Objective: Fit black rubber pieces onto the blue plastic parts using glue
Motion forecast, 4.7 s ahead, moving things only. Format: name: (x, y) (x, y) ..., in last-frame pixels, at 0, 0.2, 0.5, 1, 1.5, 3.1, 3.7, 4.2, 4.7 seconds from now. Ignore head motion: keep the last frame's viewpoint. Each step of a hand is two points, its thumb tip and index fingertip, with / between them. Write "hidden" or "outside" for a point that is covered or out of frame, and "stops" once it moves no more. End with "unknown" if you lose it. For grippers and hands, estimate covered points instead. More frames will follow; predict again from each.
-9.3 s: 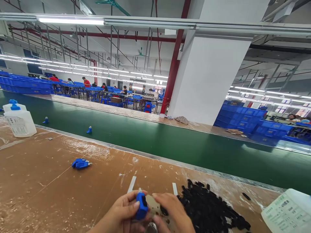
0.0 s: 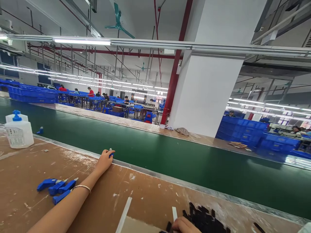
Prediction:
blue plastic part: (111, 153) (110, 161) (110, 173) (109, 176) (114, 182) outside outside outside (118, 199)
left hand: (112, 155)/(115, 151) (111, 163)/(114, 158) (111, 174)/(115, 168) (111, 178)/(115, 170) (118, 181)/(119, 176) outside/(148, 207) outside/(153, 225) outside/(149, 214) (126, 190)/(129, 181)

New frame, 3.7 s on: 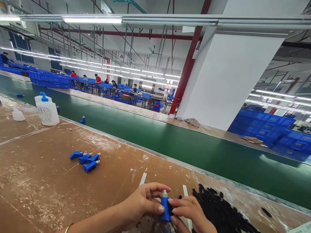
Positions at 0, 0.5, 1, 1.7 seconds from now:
blue plastic part: (165, 208) (161, 196) (137, 169) hidden
left hand: (166, 212)/(169, 191) (163, 197)/(165, 183) (142, 164)/(143, 158) (111, 153)/(106, 149)

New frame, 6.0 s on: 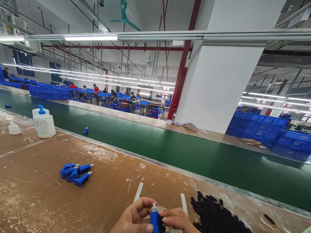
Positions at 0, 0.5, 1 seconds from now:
blue plastic part: (155, 219) (151, 220) (144, 195)
black rubber piece: hidden (155, 220) (147, 194)
left hand: (152, 231)/(154, 206) (150, 225)/(151, 206) (145, 192)/(145, 178)

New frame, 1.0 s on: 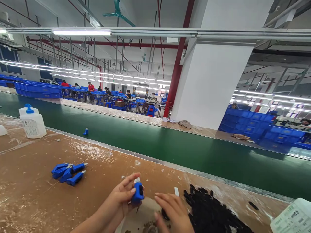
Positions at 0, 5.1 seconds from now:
blue plastic part: (138, 191) (84, 164)
blue plastic part: (86, 132) (136, 200)
left hand: (138, 189)/(139, 175) (142, 217)/(146, 199)

